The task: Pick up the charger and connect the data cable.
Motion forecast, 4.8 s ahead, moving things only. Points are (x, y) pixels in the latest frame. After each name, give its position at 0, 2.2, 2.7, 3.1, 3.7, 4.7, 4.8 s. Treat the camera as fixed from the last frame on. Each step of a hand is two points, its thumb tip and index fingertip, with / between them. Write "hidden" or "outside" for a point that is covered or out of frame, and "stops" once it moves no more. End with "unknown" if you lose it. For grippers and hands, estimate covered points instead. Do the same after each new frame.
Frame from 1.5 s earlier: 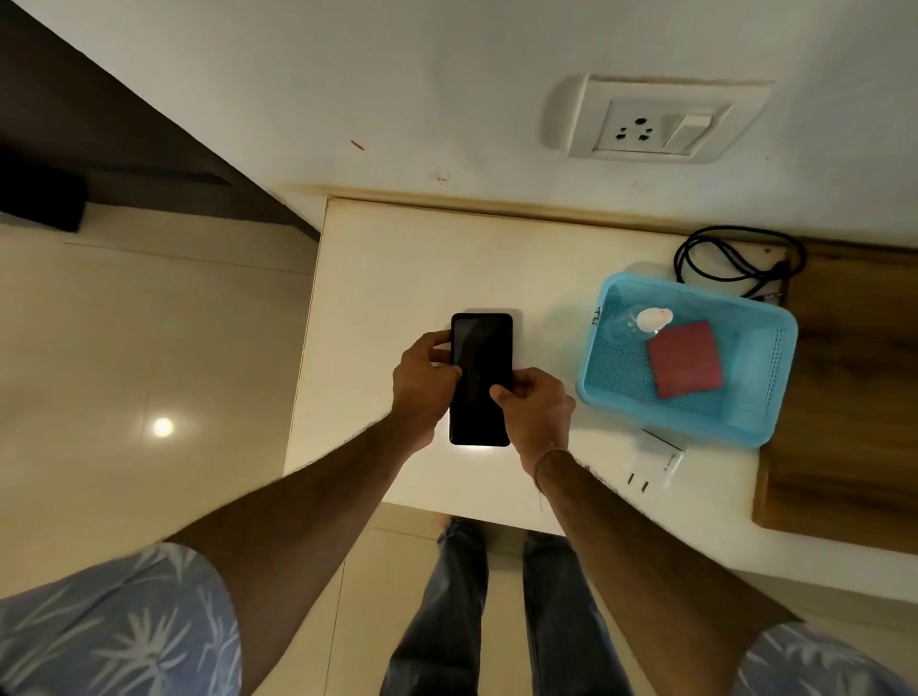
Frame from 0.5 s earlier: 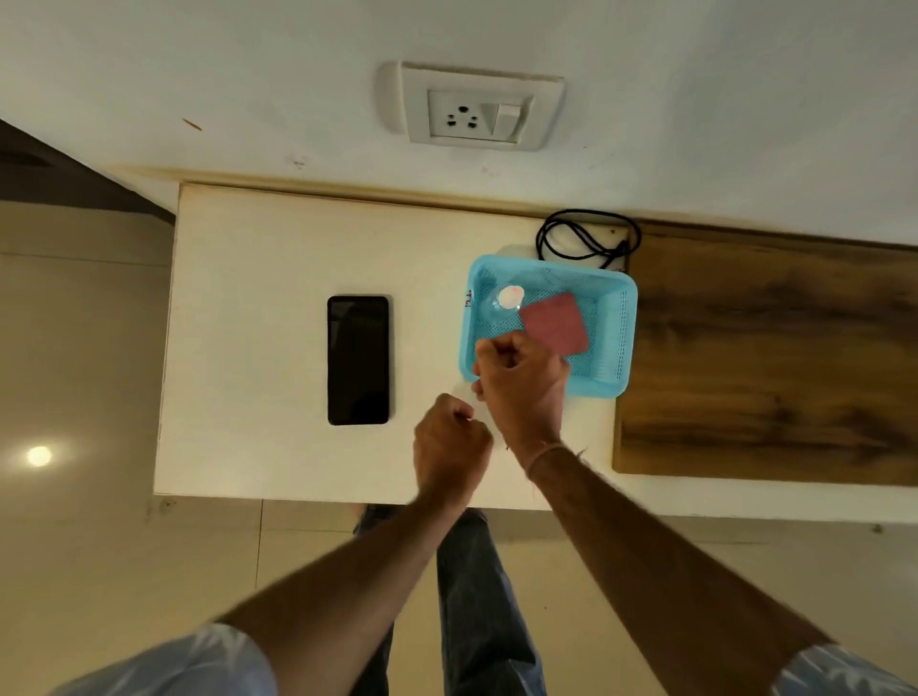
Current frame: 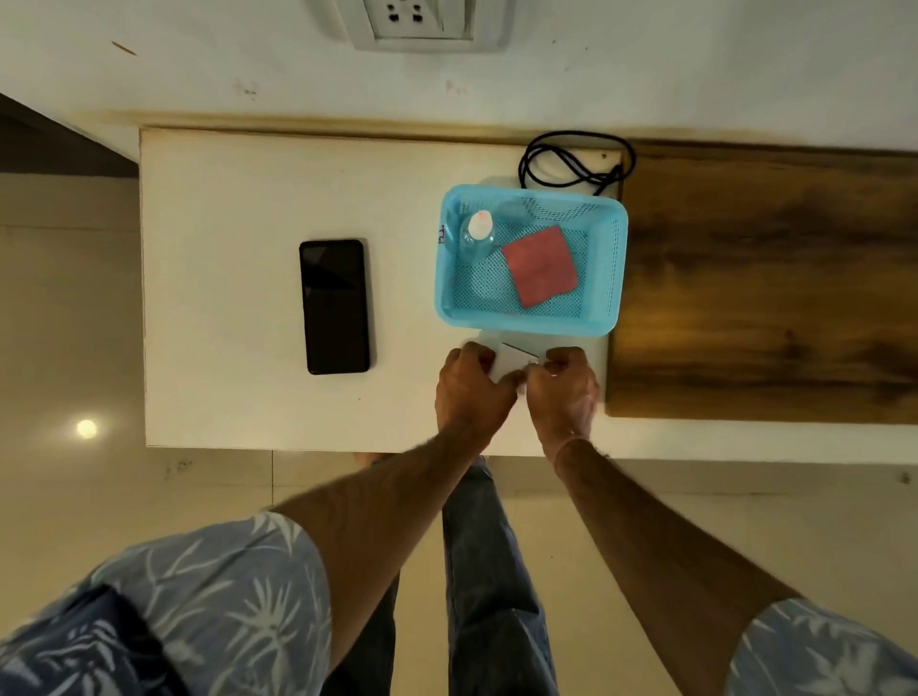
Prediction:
white charger adapter: (512, 364) (443, 190) (434, 188) (432, 174) (408, 121) (386, 58) (390, 64)
black data cable: (575, 162) (558, 158) (537, 157) (523, 146) (502, 101) (483, 182) (486, 183)
left hand: (523, 372)/(490, 354) (445, 187)/(429, 185) (435, 183)/(419, 178) (437, 172)/(416, 164) (419, 149)/(409, 87) (377, 56)/(399, 9) (380, 59)/(401, 15)
right hand: (532, 367)/(536, 356) (601, 158)/(605, 155) (590, 170)/(596, 143) (568, 151)/(577, 117) (525, 7)/outside outside outside

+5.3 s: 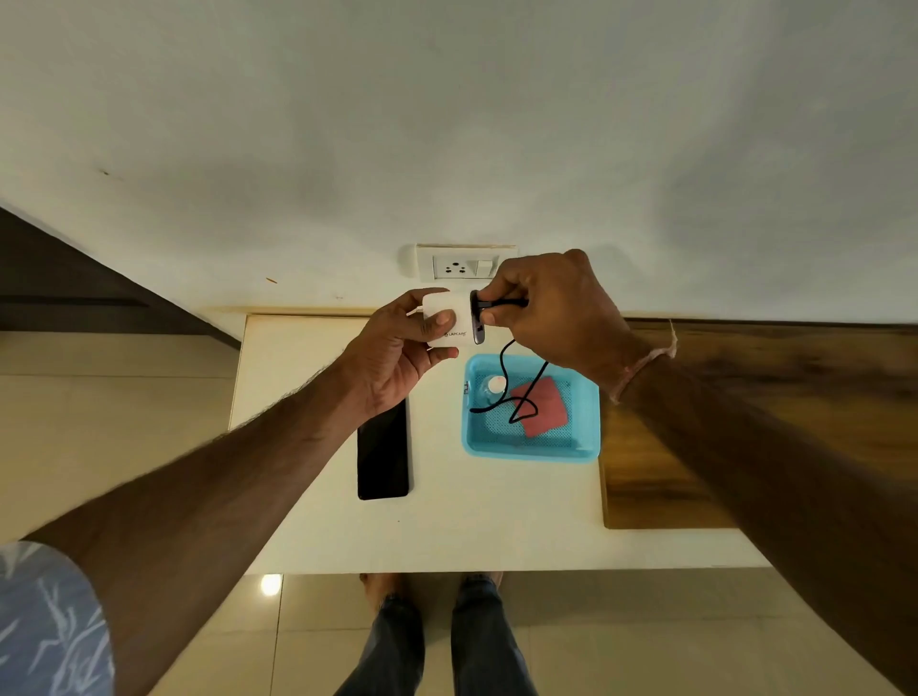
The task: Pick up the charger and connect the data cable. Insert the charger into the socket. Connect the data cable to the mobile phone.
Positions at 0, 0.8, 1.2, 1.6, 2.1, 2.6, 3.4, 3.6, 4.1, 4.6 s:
white charger adapter: (453, 317) (449, 316) (453, 308) (449, 309) (452, 305) (454, 302) (456, 289) stops
black data cable: (518, 390) (477, 406) (478, 421) (480, 423) (479, 422) (478, 420) (481, 413) (482, 418) (498, 408) (499, 420)
left hand: (452, 314)/(452, 290) (464, 305)/(453, 311) (467, 296)/(442, 303) (462, 301)/(436, 305) (461, 297)/(436, 295) (465, 293)/(440, 293) (470, 278)/(458, 289) (468, 278)/(452, 289) (482, 419)/(482, 415) (404, 446)/(396, 437)
right hand: (489, 313)/(484, 299) (453, 342)/(448, 344) (466, 318)/(451, 335) (486, 288)/(493, 261) (464, 290)/(487, 260) (468, 289)/(470, 288) (467, 281)/(468, 277) (468, 284)/(469, 281) (542, 374)/(532, 384) (540, 335)/(549, 341)

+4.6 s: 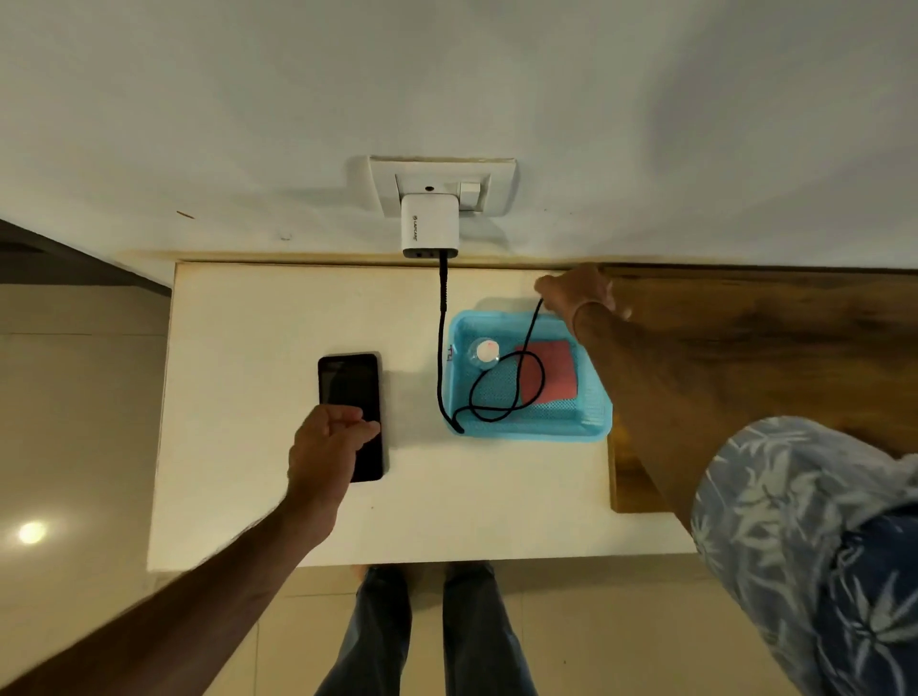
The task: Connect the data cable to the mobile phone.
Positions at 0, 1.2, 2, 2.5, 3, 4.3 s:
black smartphone: (351, 416) (351, 416) (347, 412) (310, 406) (322, 404) (363, 424)
black data cable: (491, 390) (410, 448) (430, 428) (425, 417) (420, 411) (446, 440)
left hand: (372, 427)/(364, 417) (406, 419)/(413, 415) (385, 408)/(316, 394) (317, 370)/(326, 391) (345, 378)/(339, 390) (356, 455)/(379, 390)
right hand: (543, 286)/(554, 295) (485, 480)/(456, 471) (408, 447)/(394, 448) (369, 419)/(365, 433) (392, 408)/(381, 425) (431, 405)/(424, 413)

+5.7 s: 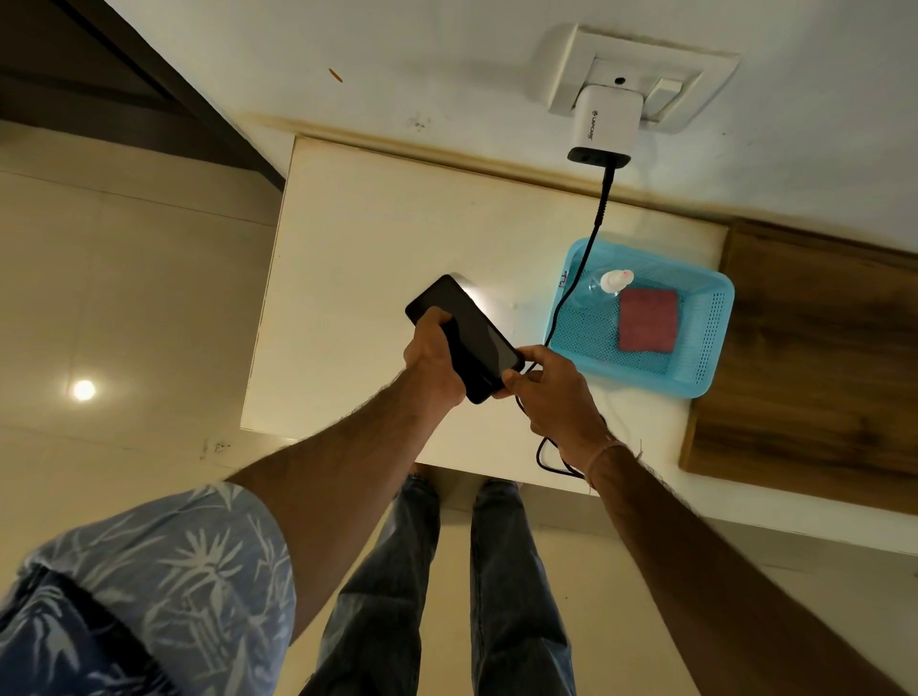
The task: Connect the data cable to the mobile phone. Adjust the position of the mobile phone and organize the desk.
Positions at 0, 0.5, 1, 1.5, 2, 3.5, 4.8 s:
black smartphone: (465, 337) (459, 332) (463, 333) (462, 330) (456, 326) (423, 204) (426, 198)
black data cable: (545, 359) (541, 359) (544, 361) (547, 359) (552, 353) (544, 351) (550, 288)
left hand: (458, 319)/(462, 325) (454, 317)/(457, 324) (455, 289)/(458, 323) (442, 295)/(453, 326) (431, 299)/(448, 327) (430, 239)/(433, 231) (431, 253)/(437, 251)
right hand: (503, 373)/(510, 357) (504, 379)/(495, 389) (510, 376)/(499, 390) (507, 370)/(497, 385) (498, 370)/(507, 358) (457, 236)/(473, 172) (449, 249)/(461, 200)

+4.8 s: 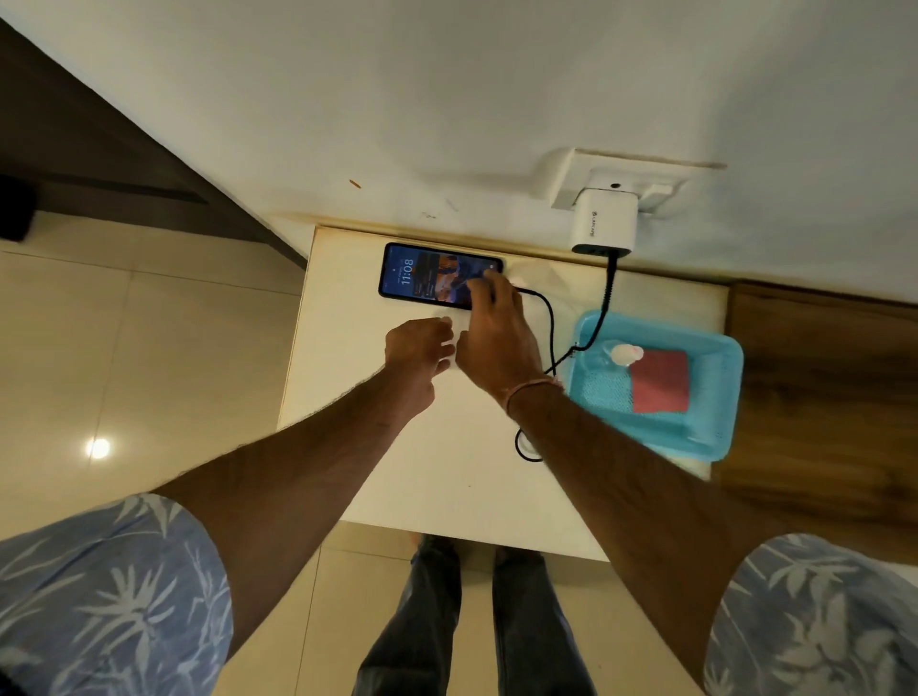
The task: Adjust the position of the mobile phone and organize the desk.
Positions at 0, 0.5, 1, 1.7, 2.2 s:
blue plastic basket with red cloth and small bottle: (656, 385) (656, 385) (652, 384) (663, 385) (689, 338)
left hand: (448, 330)/(453, 328) (553, 395)/(553, 394) (572, 394)/(563, 382) (579, 404)/(580, 395) (605, 361)/(612, 352)
right hand: (466, 329)/(475, 284) (591, 397)/(599, 390) (668, 391)/(684, 376) (733, 411)/(745, 404) (762, 360)/(764, 353)

